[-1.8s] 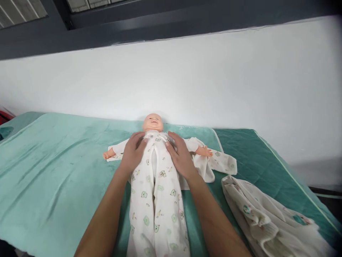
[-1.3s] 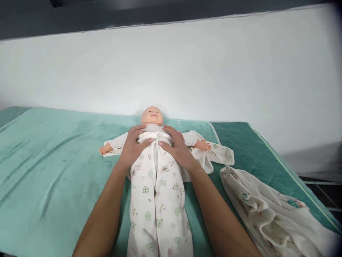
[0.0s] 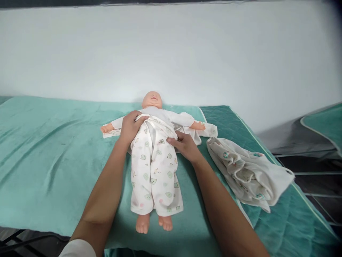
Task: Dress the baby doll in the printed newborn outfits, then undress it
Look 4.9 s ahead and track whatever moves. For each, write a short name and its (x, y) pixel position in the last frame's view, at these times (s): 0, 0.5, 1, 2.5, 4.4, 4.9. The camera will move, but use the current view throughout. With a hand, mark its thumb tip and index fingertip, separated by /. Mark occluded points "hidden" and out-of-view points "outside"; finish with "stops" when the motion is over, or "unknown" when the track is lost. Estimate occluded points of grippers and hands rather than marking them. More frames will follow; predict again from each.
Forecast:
baby pants with green animal print: (155, 164) (157, 169) (153, 175) (159, 170) hidden hidden
left hand: (147, 116)/(144, 119) (143, 144)/(135, 148) (141, 141)/(135, 146) (150, 171)/(145, 168) unknown
right hand: (167, 140)/(172, 143) (170, 134)/(180, 142) (164, 169)/(172, 171) (172, 147)/(179, 157) unknown

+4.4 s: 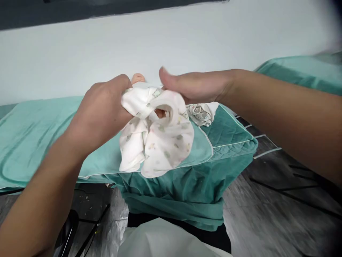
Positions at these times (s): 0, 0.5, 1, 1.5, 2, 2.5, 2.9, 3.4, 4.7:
baby doll: (139, 80) (139, 80) (139, 80) (139, 80) (140, 99) (144, 100) (134, 99) (91, 108) (86, 108)
baby pants with green animal print: (155, 128) (142, 126) (138, 129) (121, 90) (128, 130) (123, 117) (123, 117) (123, 117) (136, 118)
baby shirt with green animal print: (164, 97) (164, 97) (164, 97) (164, 97) (164, 97) (164, 97) (164, 97) (164, 97) (157, 104)
left hand: (148, 105)/(130, 107) (136, 103)/(125, 101) (122, 98)/(103, 104) (141, 101)/(137, 96) (124, 119)/(123, 113) (140, 98)/(141, 101) (125, 91)/(130, 97) (81, 105)/(86, 113) (140, 104)/(140, 102)
right hand: (150, 73)/(159, 104) (144, 84)/(150, 83) unknown

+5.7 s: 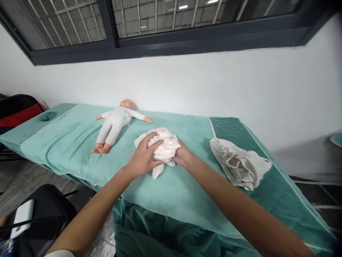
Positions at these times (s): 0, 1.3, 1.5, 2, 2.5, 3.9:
baby pants with green animal print: (159, 153) (13, 231) (13, 232) (48, 210) stops
baby shirt with green animal print: (166, 141) (36, 216) (21, 220) hidden hidden hidden
white baby shirt with teal print: (251, 164) (251, 164) (251, 164) (251, 164) (203, 136) (184, 136)
baby pants with teal print: (236, 166) (236, 166) (236, 166) (236, 166) (206, 151) (259, 146)
left hand: (164, 160)/(164, 141) (38, 225)/(39, 215) (50, 212)/(50, 199) (154, 156)/(158, 149) (190, 137)/(185, 129) (157, 126)/(164, 125)
right hand: (165, 136)/(158, 137) (161, 162)/(157, 160) (164, 164)/(160, 162) (228, 162)/(239, 152) (213, 139)/(213, 131) (271, 132)/(265, 129)

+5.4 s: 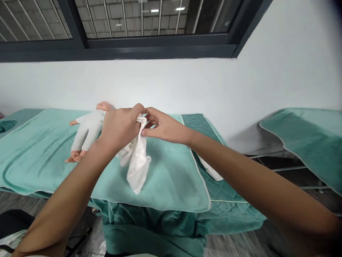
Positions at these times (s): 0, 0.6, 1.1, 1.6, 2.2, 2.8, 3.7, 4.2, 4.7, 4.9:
white baby shirt with teal print: (137, 157) (128, 159) (149, 146) (151, 151) (149, 151) (149, 147) (149, 140) stops
left hand: (136, 120)/(140, 117) (129, 122)/(133, 119) (134, 131)/(126, 133) (124, 135)/(119, 133) (141, 145)/(142, 141) (142, 135)/(139, 126) (146, 135)/(144, 130) (144, 130)/(141, 124) (144, 128)/(142, 123) (143, 131)/(139, 127)
right hand: (142, 133)/(137, 119) (139, 133)/(131, 118) (178, 128)/(166, 121) unknown

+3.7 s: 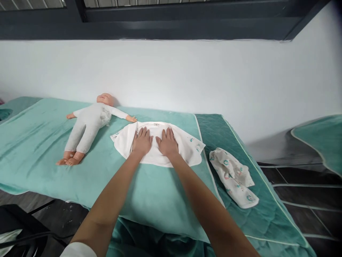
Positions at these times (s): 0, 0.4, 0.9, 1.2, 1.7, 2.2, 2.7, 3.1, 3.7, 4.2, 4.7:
left hand: (152, 137)/(149, 130) (149, 130)/(146, 122) (149, 128)/(147, 121) (148, 131)/(144, 125) (144, 157)/(142, 149) (119, 136)/(118, 131) (114, 130)/(115, 126) (134, 154)/(133, 157) (133, 152)/(130, 159) (134, 153)/(131, 159) (142, 159)/(139, 163)
right hand: (158, 137)/(164, 130) (157, 140)/(165, 132) (159, 131)/(168, 125) (158, 134)/(165, 127) (154, 159)/(158, 147) (142, 161)/(146, 148) (137, 141)/(142, 131) (139, 176)/(133, 165) (200, 136)/(203, 137) (207, 129)/(208, 128) (168, 163)/(170, 167)

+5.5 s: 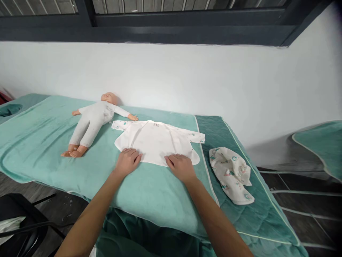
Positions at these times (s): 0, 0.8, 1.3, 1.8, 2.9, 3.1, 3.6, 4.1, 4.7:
baby doll: (98, 116) (98, 116) (98, 116) (104, 117) (158, 131) (157, 136) (161, 139) (166, 137) (169, 137)
white baby shirt with teal print: (156, 143) (156, 143) (156, 143) (156, 143) (156, 143) (156, 143) (139, 150) (141, 146) (141, 146)
left hand: (140, 154)/(136, 160) (131, 148)/(130, 156) (81, 125)/(80, 122) (93, 116)/(99, 121) (146, 130)/(149, 134) (142, 130)/(145, 135) (138, 130)/(138, 129) (130, 126)/(130, 126) (131, 123)/(131, 126)
right hand: (166, 157)/(171, 164) (155, 171)/(154, 159) (113, 114)/(118, 109) (109, 100)/(115, 101) (161, 109)/(163, 106) (140, 121)/(141, 117) (135, 123)/(138, 120) (133, 125)/(140, 124) (137, 127)/(142, 125)

